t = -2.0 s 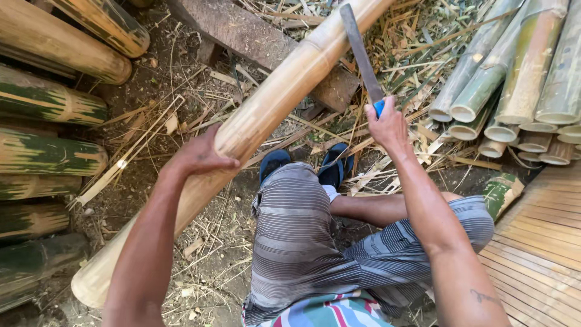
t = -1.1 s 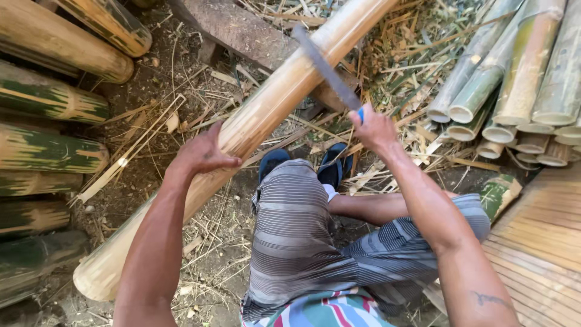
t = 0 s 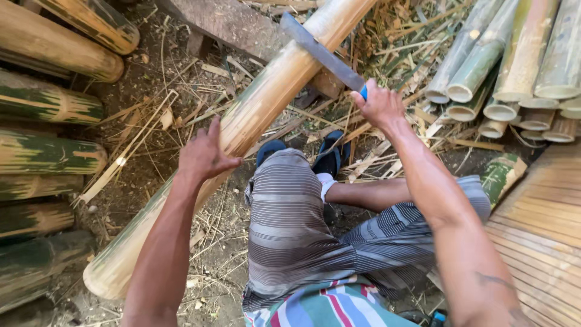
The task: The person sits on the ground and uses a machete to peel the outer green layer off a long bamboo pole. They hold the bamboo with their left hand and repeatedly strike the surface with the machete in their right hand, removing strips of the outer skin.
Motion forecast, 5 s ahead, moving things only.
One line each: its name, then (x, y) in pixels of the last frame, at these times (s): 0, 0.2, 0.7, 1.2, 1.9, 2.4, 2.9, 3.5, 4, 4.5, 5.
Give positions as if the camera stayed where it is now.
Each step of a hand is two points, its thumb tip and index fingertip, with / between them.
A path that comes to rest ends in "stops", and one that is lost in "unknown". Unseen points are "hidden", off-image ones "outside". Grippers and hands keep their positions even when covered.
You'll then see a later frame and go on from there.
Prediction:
long partly peeled bamboo pole: (252, 114) (253, 113) (255, 113) (259, 111) (244, 100) (242, 106) (243, 106) (245, 104) stops
machete with blue handle: (329, 60) (295, 104) (287, 113) (365, 36) (361, 50) (328, 57) (314, 72) (291, 88) (335, 53) (322, 57) (329, 58)
left hand: (242, 163)/(215, 115) (243, 163)/(215, 116) (247, 162)/(220, 112) (250, 164)/(222, 118) (230, 148)/(205, 107) (235, 147)/(205, 102) (236, 150)/(209, 108) (238, 149)/(209, 104) stops
right hand: (351, 89)/(367, 95) (339, 114)/(354, 113) (326, 135)/(344, 124) (379, 75)/(391, 87) (372, 97)/(382, 98) (346, 94)/(361, 96) (341, 104)/(357, 109) (325, 112)/(343, 112) (352, 93)/(361, 99) (337, 102)/(347, 104) (344, 97)/(353, 105)

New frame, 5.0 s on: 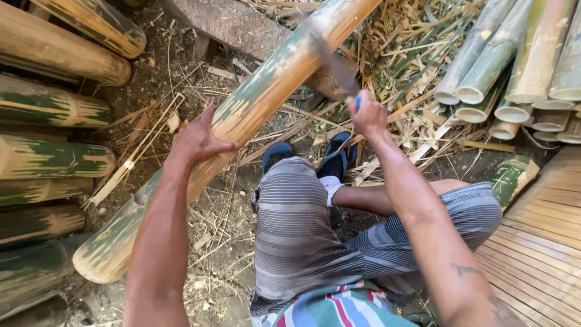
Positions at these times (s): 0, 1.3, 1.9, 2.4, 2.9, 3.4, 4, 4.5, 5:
long partly peeled bamboo pole: (247, 106) (268, 117) (272, 116) (273, 121) (277, 123) (282, 123) (280, 124) (288, 123) (281, 128)
machete with blue handle: (333, 62) (415, 49) (340, 67) (305, 103) (359, 58) (419, 32) (366, 58) (397, 41) (357, 65)
left hand: (240, 153)/(211, 110) (251, 164)/(235, 117) (262, 164)/(237, 115) (264, 170)/(237, 122) (269, 174)/(241, 128) (273, 174)/(247, 128) (268, 175)/(246, 131) (267, 176)/(248, 136) (228, 231)/(201, 191)
right hand: (349, 100)/(358, 108) (407, 75)/(404, 93) (363, 109)/(378, 110) (344, 130)/(358, 128) (384, 101)/(399, 100) (417, 72)/(429, 80) (380, 100)/(394, 103) (397, 90)/(412, 96) (366, 113)/(383, 106)

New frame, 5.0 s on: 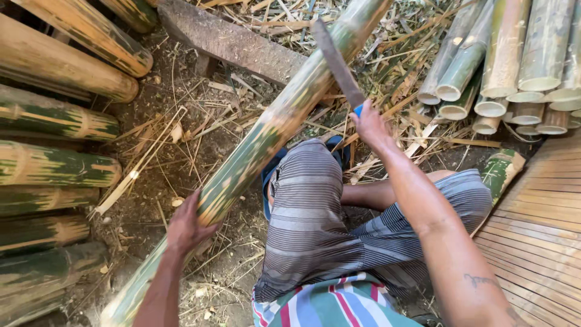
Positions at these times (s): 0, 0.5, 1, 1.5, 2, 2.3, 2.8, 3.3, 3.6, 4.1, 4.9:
long partly peeled bamboo pole: (272, 130) (250, 131) (250, 124) (248, 125) (248, 128) (246, 126) (242, 125) (242, 127) (241, 125) (244, 124) (239, 121)
machete with blue handle: (340, 70) (290, 74) (299, 77) (298, 94) (394, 12) (299, 68) (307, 77) (281, 117) (290, 104) (340, 42) (309, 58)
left hand: (223, 229)/(196, 191) (249, 177)/(221, 141) (260, 151)/(224, 119) (256, 151)/(223, 122) (256, 154)/(224, 124) (252, 151)/(222, 122) (251, 151)/(220, 122) (247, 147)/(219, 116) (246, 147)/(219, 116) (251, 147)/(220, 117) (245, 144)/(221, 115)
right hand: (351, 113)/(366, 107) (311, 118)/(325, 106) (321, 115)/(338, 108) (332, 98)/(349, 93) (387, 42)/(395, 57) (326, 98)/(341, 99) (336, 92)/(354, 89) (318, 126)/(336, 117) (324, 118)/(340, 107) (349, 71)/(366, 74) (337, 89)/(353, 90)

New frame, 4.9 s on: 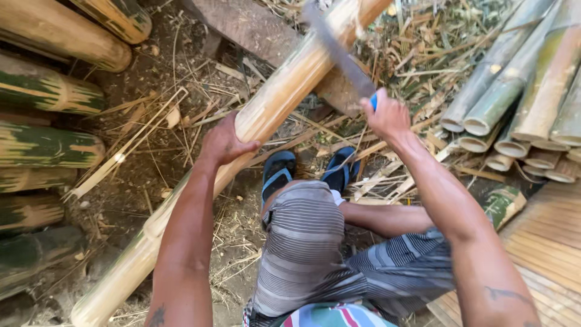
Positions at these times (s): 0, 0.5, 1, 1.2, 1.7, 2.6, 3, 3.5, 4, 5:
long partly peeled bamboo pole: (257, 119) (252, 119) (255, 119) (256, 121) (270, 130) (275, 134) (273, 138) (277, 136) (275, 136) (281, 132)
machete with blue handle: (342, 57) (322, 84) (370, 40) (415, 42) (374, 67) (443, 48) (312, 133) (430, 47) (361, 73) (346, 82)
left hand: (262, 147)/(237, 109) (253, 144)/(237, 109) (256, 147)/(238, 111) (259, 147)/(238, 111) (269, 162)/(248, 121) (270, 166)/(247, 127) (275, 168)/(245, 129) (278, 170)/(248, 131) (279, 168)/(248, 130) (283, 168)/(252, 132)
right hand: (369, 97)/(385, 100) (351, 115)/(368, 116) (380, 74)/(397, 78) (408, 76)/(421, 84) (381, 117)/(398, 112) (425, 74)/(428, 90) (352, 135)/(372, 129) (418, 75)/(424, 88) (381, 105)/(401, 107) (380, 111)/(396, 120)

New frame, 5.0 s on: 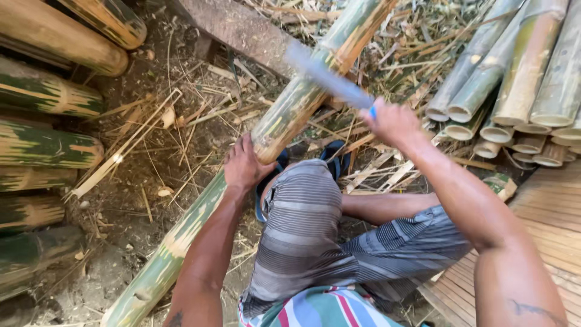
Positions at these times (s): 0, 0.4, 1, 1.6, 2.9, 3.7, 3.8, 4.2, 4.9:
long partly peeled bamboo pole: (273, 133) (273, 134) (255, 126) (254, 135) (252, 134) (250, 134) (249, 136) (254, 132) (253, 138)
machete with blue handle: (335, 83) (372, 48) (329, 60) (308, 86) (314, 100) (319, 89) (378, 47) (362, 62) (325, 76)
left hand: (277, 167)/(245, 133) (277, 168)/(245, 136) (259, 161)/(231, 121) (258, 166)/(225, 135) (255, 164)/(225, 132) (253, 164)/(223, 132) (252, 164)/(223, 131) (254, 166)/(227, 135) (258, 168)/(233, 135)
right hand: (368, 110)/(383, 117) (375, 91)/(385, 97) (303, 96)/(315, 100) (334, 120)/(348, 119) (350, 117)/(369, 113) (353, 102)/(368, 103) (377, 82)/(384, 93) (371, 108)/(386, 107) (352, 114)/(367, 116)

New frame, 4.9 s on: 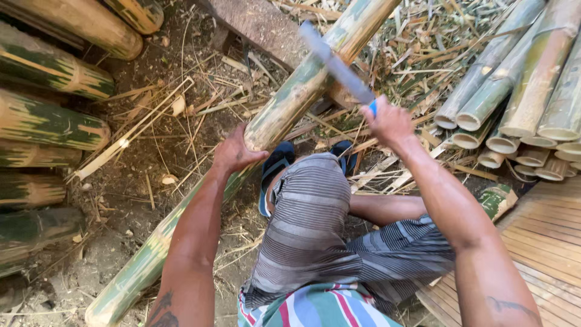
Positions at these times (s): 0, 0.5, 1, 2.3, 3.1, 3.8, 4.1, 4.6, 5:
long partly peeled bamboo pole: (265, 127) (270, 129) (271, 128) (278, 130) (283, 134) (277, 112) (267, 120) (265, 120) (265, 125)
machete with blue handle: (341, 71) (325, 96) (367, 71) (361, 75) (399, 56) (342, 40) (346, 59) (313, 97) (319, 113)
left hand: (268, 158)/(245, 123) (270, 160)/(246, 127) (274, 162)/(246, 126) (282, 164)/(254, 127) (281, 166)/(261, 128) (268, 158)/(243, 115) stops
right hand: (365, 110)/(379, 114) (352, 129)/(369, 130) (385, 104)/(404, 107) (375, 121)/(396, 117) (382, 97)/(397, 99) (343, 96)/(358, 88) (358, 102)/(373, 102) (342, 122)/(359, 121) (355, 122)/(373, 121)

